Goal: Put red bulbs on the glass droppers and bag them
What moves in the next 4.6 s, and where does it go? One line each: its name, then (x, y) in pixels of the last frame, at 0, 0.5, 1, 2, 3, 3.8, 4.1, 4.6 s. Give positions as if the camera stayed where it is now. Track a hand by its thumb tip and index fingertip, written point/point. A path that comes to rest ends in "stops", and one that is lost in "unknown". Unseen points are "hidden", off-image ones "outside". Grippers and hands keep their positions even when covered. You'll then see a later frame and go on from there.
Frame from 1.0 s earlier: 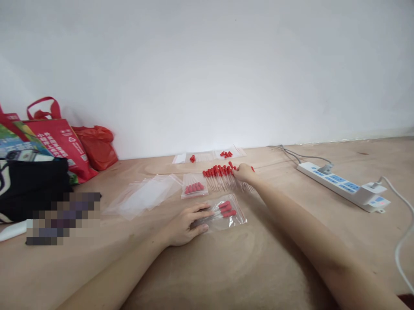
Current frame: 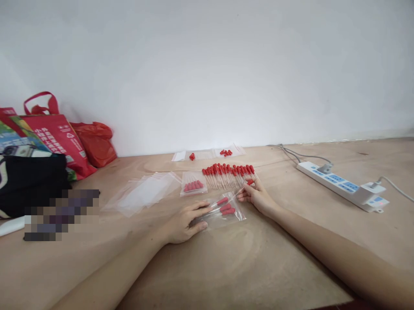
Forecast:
glass dropper with red bulb: (242, 189) (228, 201) (220, 205) hidden hidden hidden hidden hidden
glass dropper with red bulb: hidden hidden hidden (224, 176) (251, 185) (230, 197) (225, 202) (219, 203)
right hand: (241, 184)/(246, 182) (236, 193)/(237, 192) (229, 201)/(232, 201) (221, 173)/(222, 171) (246, 184)/(256, 169) (240, 187)/(246, 186) (234, 195)/(238, 195) (227, 195)/(229, 195)

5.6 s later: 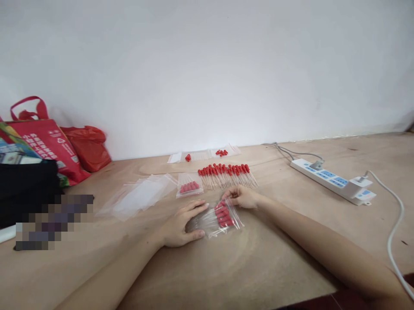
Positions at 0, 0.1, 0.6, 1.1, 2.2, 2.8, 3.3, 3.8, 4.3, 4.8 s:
clear zip bag of droppers: (215, 221) (214, 224) (212, 226) (172, 200) (176, 186) stops
clear zip bag: hidden hidden hidden hidden (141, 192) (213, 223) (208, 219) (207, 219) (208, 218) (211, 216)
left hand: (203, 233)/(208, 207) (204, 228)/(207, 202) (221, 222)/(217, 206) (169, 196)/(173, 201) (150, 171)/(149, 173) (210, 215)/(212, 201) (218, 232)/(220, 208) (218, 232)/(220, 207) (218, 231)/(218, 206) (206, 225)/(209, 206)
right hand: (223, 204)/(224, 201) (223, 205)/(222, 201) (224, 199)/(224, 195) (225, 200)/(225, 196) (223, 201)/(224, 198) (224, 207)/(222, 199) (226, 210)/(223, 200) (225, 221)/(229, 214) (228, 223)/(214, 223) (236, 218)/(229, 224)

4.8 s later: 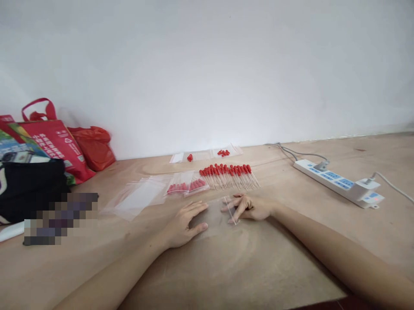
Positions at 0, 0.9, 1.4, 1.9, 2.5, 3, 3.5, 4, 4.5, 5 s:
glass dropper with red bulb: hidden (219, 174) (242, 186) (228, 202) (217, 214) (217, 214) (217, 215) (217, 215) (217, 214) hidden
glass dropper with red bulb: hidden hidden hidden hidden hidden (234, 178) (238, 176) (243, 189) (230, 200) (219, 207)
right hand: (237, 219)/(230, 225) (217, 173)/(220, 164) (243, 185)/(246, 169) (235, 193)/(237, 192) (228, 207)/(228, 212) (236, 178)/(234, 178) (236, 178)/(239, 180) (239, 192)/(246, 176) (230, 201)/(232, 198) (226, 207)/(227, 204)

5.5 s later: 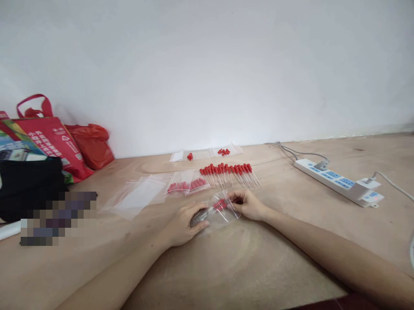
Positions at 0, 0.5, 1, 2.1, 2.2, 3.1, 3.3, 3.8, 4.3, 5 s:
glass dropper with red bulb: hidden (230, 175) (232, 175) (239, 188) (238, 190) (216, 205) hidden hidden hidden hidden
glass dropper with red bulb: hidden hidden hidden hidden hidden hidden hidden (226, 175) (240, 174) (238, 192)
left hand: (208, 222)/(211, 208) (207, 222)/(201, 220) (207, 223)/(209, 213) (208, 222)/(210, 211) (208, 222)/(210, 211) (208, 222)/(211, 208) (206, 223)/(219, 219) (206, 224)/(217, 210) (206, 224)/(218, 216) (206, 222)/(217, 215)
right hand: (226, 207)/(224, 204) (229, 178)/(230, 172) (232, 175)/(230, 174) (238, 182)/(246, 179) (238, 183)/(245, 181) (225, 198)/(224, 201) (232, 185)/(230, 184) (223, 175)/(225, 175) (238, 175)/(238, 167) (238, 187)/(240, 182)

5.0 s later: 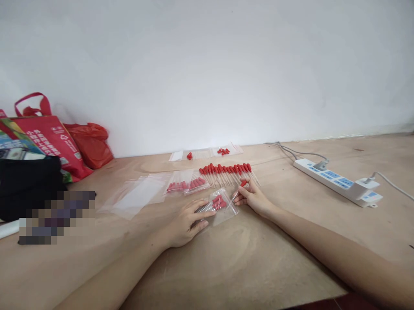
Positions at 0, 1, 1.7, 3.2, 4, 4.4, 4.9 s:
glass dropper with red bulb: (237, 192) (216, 207) hidden hidden hidden hidden hidden
glass dropper with red bulb: hidden hidden hidden (243, 192) (216, 210) (215, 212) hidden
left hand: (205, 222)/(216, 215) (206, 222)/(212, 205) (206, 223)/(213, 205) (205, 225)/(216, 220) (205, 224)/(215, 209) stops
right hand: (237, 187)/(240, 182) (229, 201)/(234, 200) (228, 208)/(229, 210) (242, 188)/(249, 174) (230, 203)/(236, 204) (227, 211)/(232, 213) (230, 203)/(235, 205)

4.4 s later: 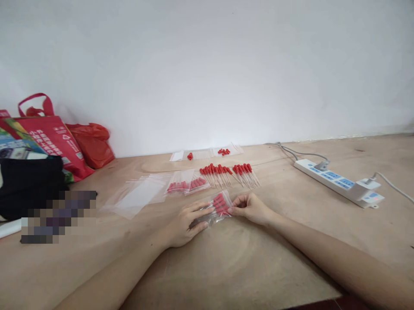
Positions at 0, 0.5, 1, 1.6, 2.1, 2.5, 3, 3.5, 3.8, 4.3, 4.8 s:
glass dropper with red bulb: hidden hidden (230, 176) (244, 188) (243, 191) (241, 192) (228, 201) (224, 203) (223, 203) (226, 203) (237, 191)
right hand: (228, 211)/(233, 213) (230, 203)/(235, 205) (234, 175)/(232, 173) (243, 182)/(250, 170) (241, 190)/(249, 181) (240, 191)/(249, 182) (237, 192)/(237, 190) (227, 201)/(230, 202) (224, 207)/(231, 206) (223, 205)/(228, 205) (246, 182)/(248, 180)

